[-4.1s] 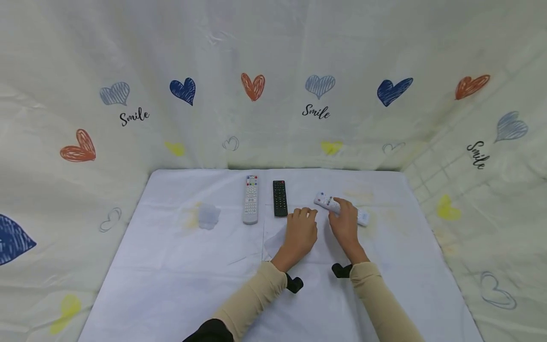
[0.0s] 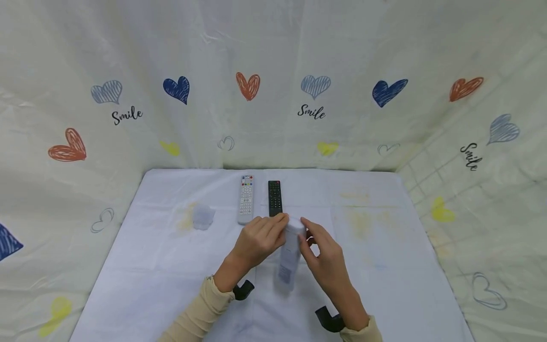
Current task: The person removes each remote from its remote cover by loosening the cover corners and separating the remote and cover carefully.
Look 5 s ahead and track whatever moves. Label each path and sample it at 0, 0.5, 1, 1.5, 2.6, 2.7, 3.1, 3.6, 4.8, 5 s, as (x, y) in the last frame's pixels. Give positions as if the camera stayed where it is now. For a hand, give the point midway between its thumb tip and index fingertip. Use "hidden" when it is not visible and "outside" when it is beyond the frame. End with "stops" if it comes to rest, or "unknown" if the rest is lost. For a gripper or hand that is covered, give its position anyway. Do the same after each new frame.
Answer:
white remote control: (291, 253) (289, 250) (291, 247) (288, 259) (297, 272) (297, 272) (297, 278) (295, 281) (286, 266) (282, 268)
translucent silicone remote cover: (291, 253) (289, 250) (291, 247) (288, 259) (297, 272) (297, 272) (297, 278) (295, 281) (286, 266) (282, 268)
left hand: (292, 224) (291, 228) (295, 227) (294, 222) (284, 240) (285, 241) (285, 245) (285, 249) (290, 241) (291, 243)
right hand: (307, 231) (310, 229) (303, 236) (298, 238) (299, 253) (299, 254) (299, 260) (297, 262) (296, 247) (296, 245)

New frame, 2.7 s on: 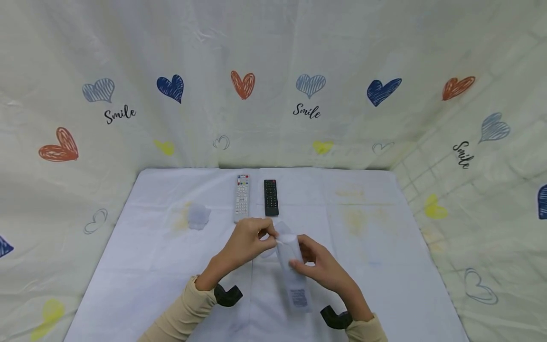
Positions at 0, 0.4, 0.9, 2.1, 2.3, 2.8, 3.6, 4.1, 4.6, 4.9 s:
white remote control: (293, 271) (293, 276) (291, 280) (282, 265) (278, 267) (272, 269) (271, 271) (272, 264) (276, 266) (277, 266)
translucent silicone remote cover: (293, 271) (293, 276) (291, 280) (282, 265) (278, 267) (272, 269) (271, 271) (272, 264) (276, 266) (277, 266)
left hand: (281, 240) (281, 244) (281, 248) (286, 240) (287, 242) (286, 244) (290, 245) (288, 245) (290, 249) (289, 250)
right hand: (295, 253) (295, 258) (294, 261) (292, 246) (292, 244) (293, 242) (300, 242) stops

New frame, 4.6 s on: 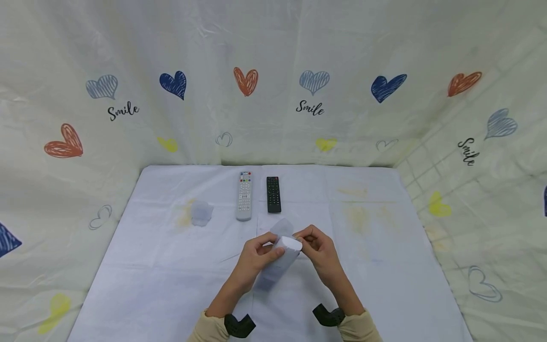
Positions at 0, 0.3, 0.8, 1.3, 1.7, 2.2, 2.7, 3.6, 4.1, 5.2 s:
translucent silicone remote cover: (279, 263) (280, 263) (284, 266) (284, 270) (283, 272) (283, 270) (283, 274) stops
left hand: (293, 247) (292, 247) (293, 251) (290, 248) (288, 250) (286, 252) (285, 257) (284, 259) (283, 260) (281, 265)
right hand: (304, 241) (306, 237) (305, 243) (302, 246) (298, 249) (301, 257) (302, 264) (300, 265) (298, 264) (291, 263)

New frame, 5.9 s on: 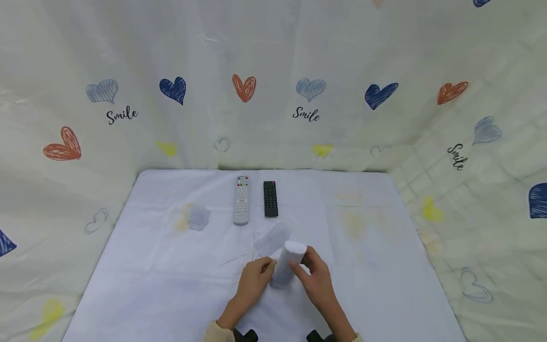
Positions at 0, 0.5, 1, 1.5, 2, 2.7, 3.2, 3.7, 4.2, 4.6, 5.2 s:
white remote control: (288, 263) (309, 233) (308, 229) (313, 229) (317, 231) (320, 232) (322, 232) (324, 233) (324, 227) (323, 226) (322, 232)
translucent silicone remote cover: (281, 276) (294, 250) (294, 247) (298, 249) (303, 248) (306, 251) (305, 253) (305, 256) (298, 254) (295, 249) (296, 261)
left hand: (284, 268) (288, 261) (289, 261) (294, 264) (298, 267) (299, 271) (299, 273) (297, 277) (296, 271) (293, 262) (298, 264)
right hand: (298, 256) (325, 220) (328, 212) (334, 208) (338, 209) (342, 210) stops

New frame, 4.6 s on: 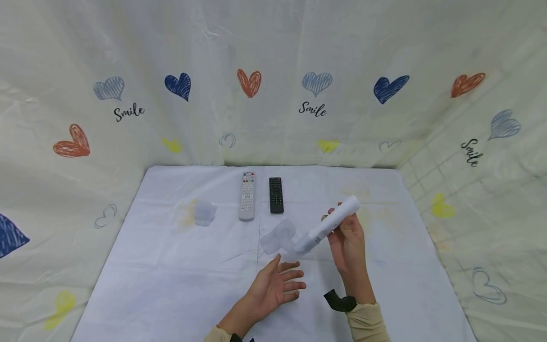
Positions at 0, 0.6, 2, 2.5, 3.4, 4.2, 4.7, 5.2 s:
white remote control: (329, 224) (328, 230) (323, 234) (324, 230) (312, 239) (302, 249) (310, 247) (329, 246)
translucent silicone remote cover: (300, 247) (301, 258) (295, 258) (295, 257) (271, 246) (257, 241) (262, 234) (239, 206)
left hand: (298, 260) (303, 261) (293, 259) (293, 259) (269, 243) (259, 233) (262, 226) (238, 199)
right hand: (348, 210) (350, 208) (347, 214) (349, 208) (338, 229) (327, 249) (336, 249) (353, 252)

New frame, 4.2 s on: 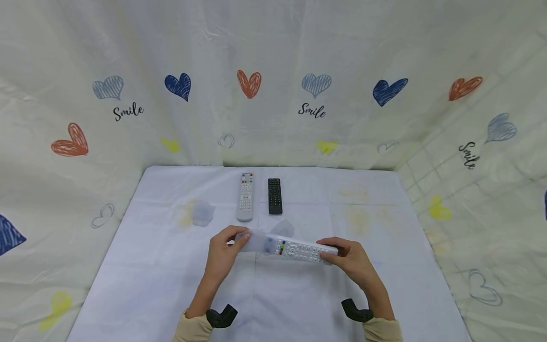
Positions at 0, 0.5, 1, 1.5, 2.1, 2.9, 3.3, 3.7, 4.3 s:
white remote control: (301, 250) (308, 248) (327, 247) (320, 264) (319, 266) (316, 255) (317, 242) (315, 218) (308, 200)
translucent silicone remote cover: (256, 242) (261, 235) (237, 207) (227, 186) (229, 185) (226, 184) stops
left hand: (258, 234) (261, 227) (237, 200) (225, 182) (226, 180) (220, 182) (228, 184) (273, 193) (306, 197)
right hand: (325, 250) (334, 250) (351, 253) (345, 269) (344, 273) (340, 263) (340, 251) (336, 230) (326, 212)

